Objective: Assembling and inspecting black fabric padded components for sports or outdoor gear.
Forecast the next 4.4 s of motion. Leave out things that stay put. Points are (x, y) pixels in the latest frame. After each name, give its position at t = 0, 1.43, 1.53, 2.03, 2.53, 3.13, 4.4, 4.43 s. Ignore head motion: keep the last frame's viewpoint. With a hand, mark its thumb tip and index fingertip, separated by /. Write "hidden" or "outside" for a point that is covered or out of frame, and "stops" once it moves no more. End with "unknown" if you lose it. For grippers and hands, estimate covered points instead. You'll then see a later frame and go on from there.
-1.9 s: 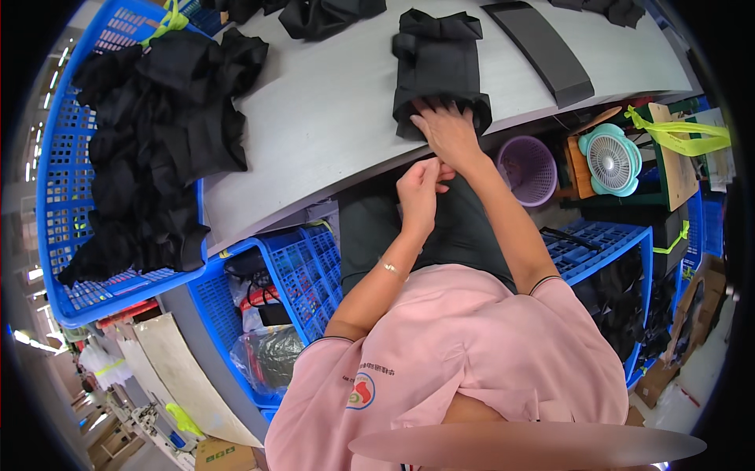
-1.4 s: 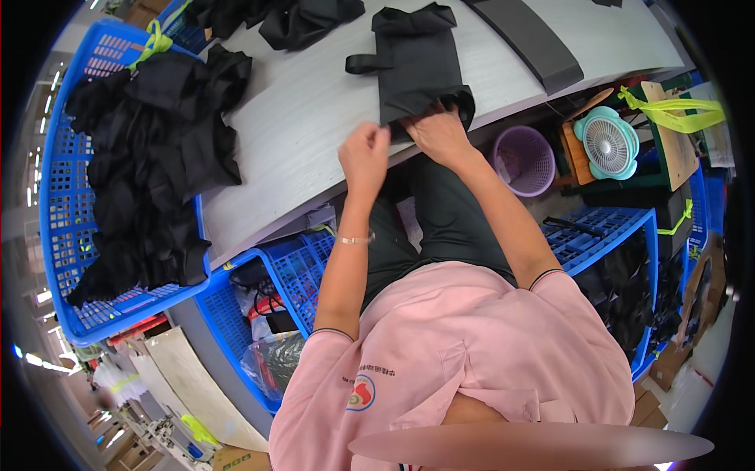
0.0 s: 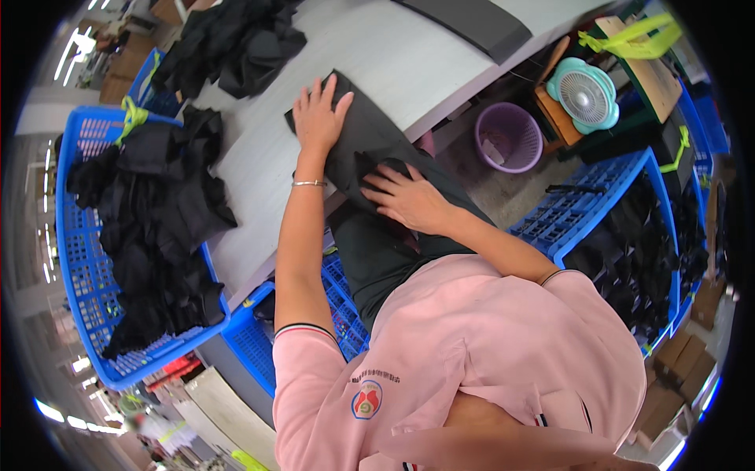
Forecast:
black fabric sleeve with strap loop: (360, 141) (668, 312) hidden hidden hidden hidden hidden hidden
black fabric sleeve with strap loop: (262, 59) (262, 59) (262, 59) (262, 59) (278, 60) (304, 123) (345, 167) (341, 190)
left hand: (351, 99)/(332, 78) (327, 116)/(311, 106) (333, 118)/(316, 107) (328, 116)/(305, 108) (283, 83)/(280, 95) (326, 133)/(318, 125) (297, 133)/(310, 135) (289, 134)/(302, 136)
right hand: (386, 211)/(372, 191) (651, 312)/(652, 326) (641, 285)/(649, 296) (407, 106)/(400, 88) (392, 106)/(389, 83) (388, 161)/(382, 152) (389, 215)/(381, 201) (394, 226)/(385, 214)

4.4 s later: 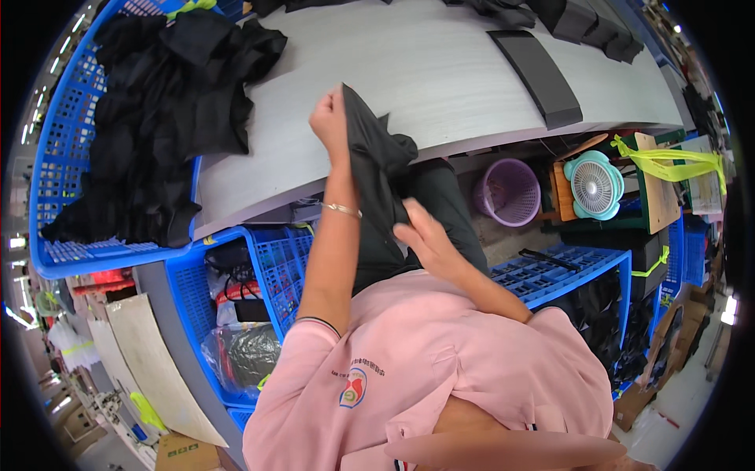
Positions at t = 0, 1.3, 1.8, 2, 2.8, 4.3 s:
black fabric sleeve with strap loop: (377, 165) (442, 241) (369, 224) (361, 225) (398, 220) (387, 220)
left hand: (353, 91)/(360, 99) (416, 213)/(435, 209) (381, 127)/(388, 115) (365, 149)/(363, 133) (420, 225)/(418, 191) (400, 221)/(401, 196)
right hand: (410, 220)/(405, 206) (420, 183)/(417, 179) (406, 219)/(401, 220) (426, 204)/(435, 180) (422, 196)/(420, 186) (432, 181)/(437, 161)

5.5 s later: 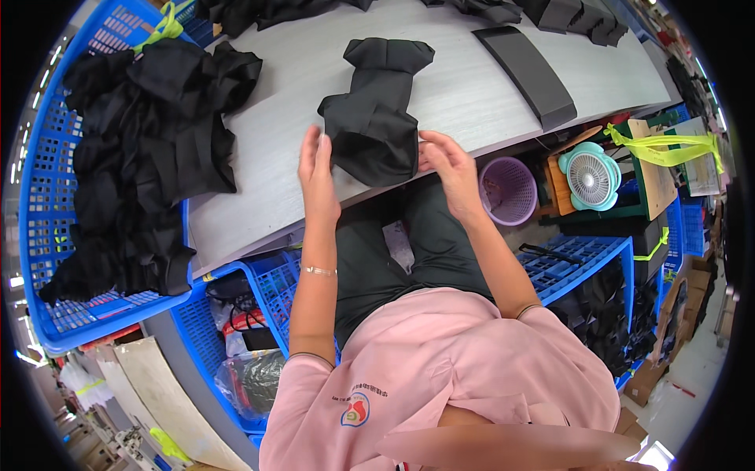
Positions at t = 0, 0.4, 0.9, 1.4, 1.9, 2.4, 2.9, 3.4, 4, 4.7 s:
black fabric sleeve with strap loop: (377, 112) (393, 113) (395, 115) (385, 96) (378, 89) (378, 89) (378, 89) (378, 89) (378, 89) (436, 135)
dark gray foam insert: (530, 74) (530, 74) (530, 74) (530, 74) (530, 74) (528, 69) (470, 179) (454, 214) (428, 182) hidden
left hand: (322, 139)/(324, 126) (365, 133)/(383, 125) (384, 142)/(376, 133) (372, 145)/(364, 136) (356, 146)/(334, 129) (345, 150)/(325, 137) (457, 205)/(480, 212) (455, 202)/(482, 205) (375, 152)/(363, 132) (426, 221)/(424, 183)
right hand: (434, 143)/(426, 134) (418, 137)/(421, 125) (411, 155)/(413, 153) (437, 135)/(444, 127) (461, 106)/(471, 90) (535, 92)/(536, 91) (475, 236)/(475, 228) (489, 252)/(487, 249) (452, 219)/(454, 190) (450, 163)/(446, 145)

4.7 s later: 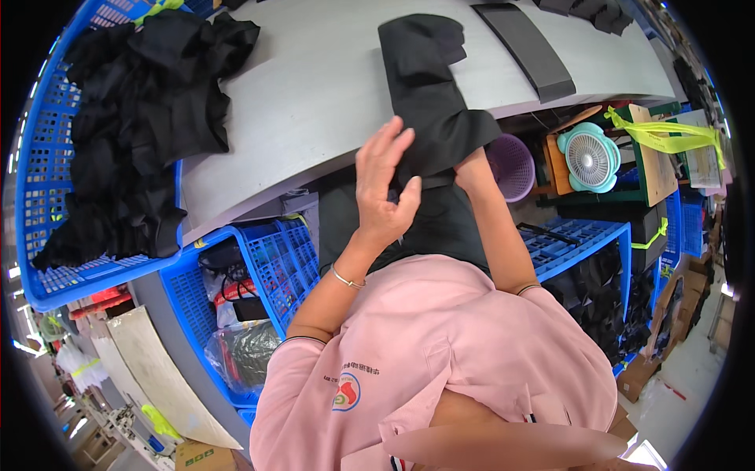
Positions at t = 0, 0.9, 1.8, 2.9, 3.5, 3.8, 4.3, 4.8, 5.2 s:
black fabric sleeve with strap loop: (431, 100) (463, 96) (417, 91) (401, 84) (406, 103) (390, 140) (417, 187) (412, 187) (409, 192)
left hand: (417, 178)/(414, 136) (426, 167)/(446, 134) (369, 169)/(366, 147) (411, 161)/(415, 169) (370, 170)/(368, 161) (368, 167)/(373, 155) (384, 178)/(395, 174) (394, 180)/(375, 160) (393, 189)/(391, 168)
right hand: (443, 125)/(440, 109) (476, 116)/(460, 104) (414, 144)/(413, 125) (385, 146)/(386, 134) (407, 155)/(403, 133) (391, 224)/(395, 210) (449, 171)/(443, 171) (437, 173)/(438, 178) (437, 177)/(428, 176)

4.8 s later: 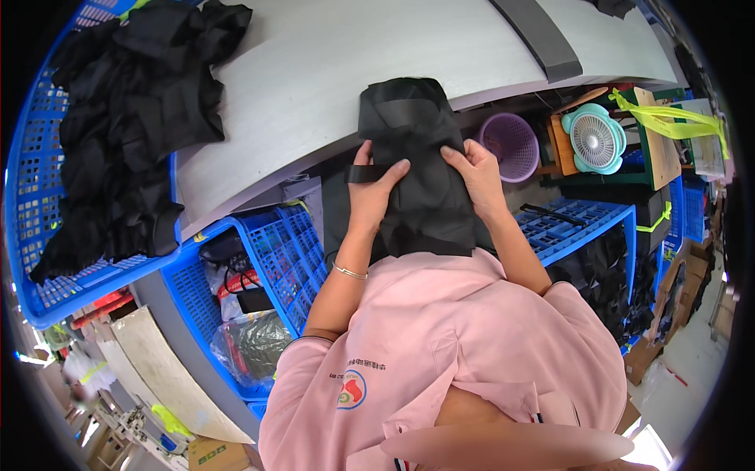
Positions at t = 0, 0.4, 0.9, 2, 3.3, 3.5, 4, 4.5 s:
black fabric sleeve with strap loop: (419, 168) (417, 174) (441, 173) (434, 173) (623, 296) hidden hidden hidden
left hand: (401, 162)/(379, 141) (400, 172)/(397, 149) (421, 167)/(421, 147) (414, 159)/(414, 138) (385, 172)/(385, 156) (375, 166)/(373, 150) (282, 101)/(277, 88) (231, 48)/(226, 51)
right hand: (445, 154)/(446, 159) (446, 158)/(436, 158) (466, 149)/(461, 140) (500, 185)/(517, 149) (634, 311)/(639, 313) (640, 314)/(642, 322) (458, 198)/(459, 178) (446, 186)/(443, 167)

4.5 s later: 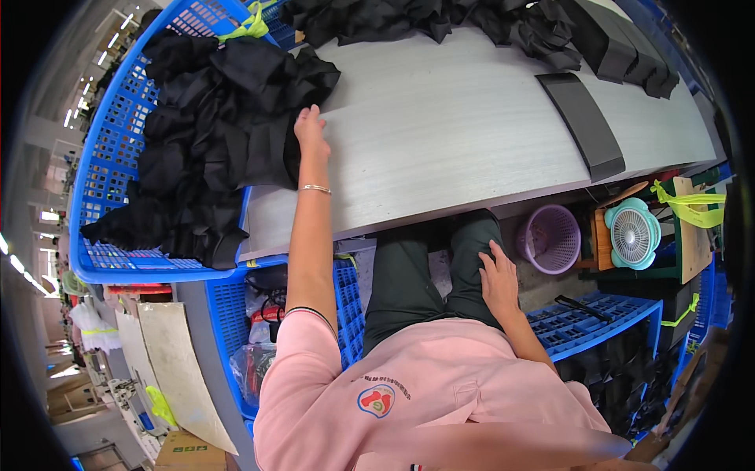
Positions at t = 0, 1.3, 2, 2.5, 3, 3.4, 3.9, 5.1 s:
black fabric sleeve with strap loop: (309, 80) (533, 190) (502, 233) (525, 244) (513, 210) (421, 210) (484, 213) (478, 238)
left hand: (318, 104)/(312, 104) (493, 221)/(508, 207) (501, 301)/(519, 289) (505, 245)/(470, 180) (463, 213)/(473, 225) (390, 132)/(404, 146) (487, 214)/(484, 220) (479, 255)/(481, 221)
right hand: (485, 272)/(485, 254) (490, 240)/(493, 230) (482, 227)/(482, 210) (504, 231)/(509, 211) (479, 193)/(482, 183) (438, 291)/(429, 266) (492, 222)/(495, 197) (442, 236)/(437, 243)

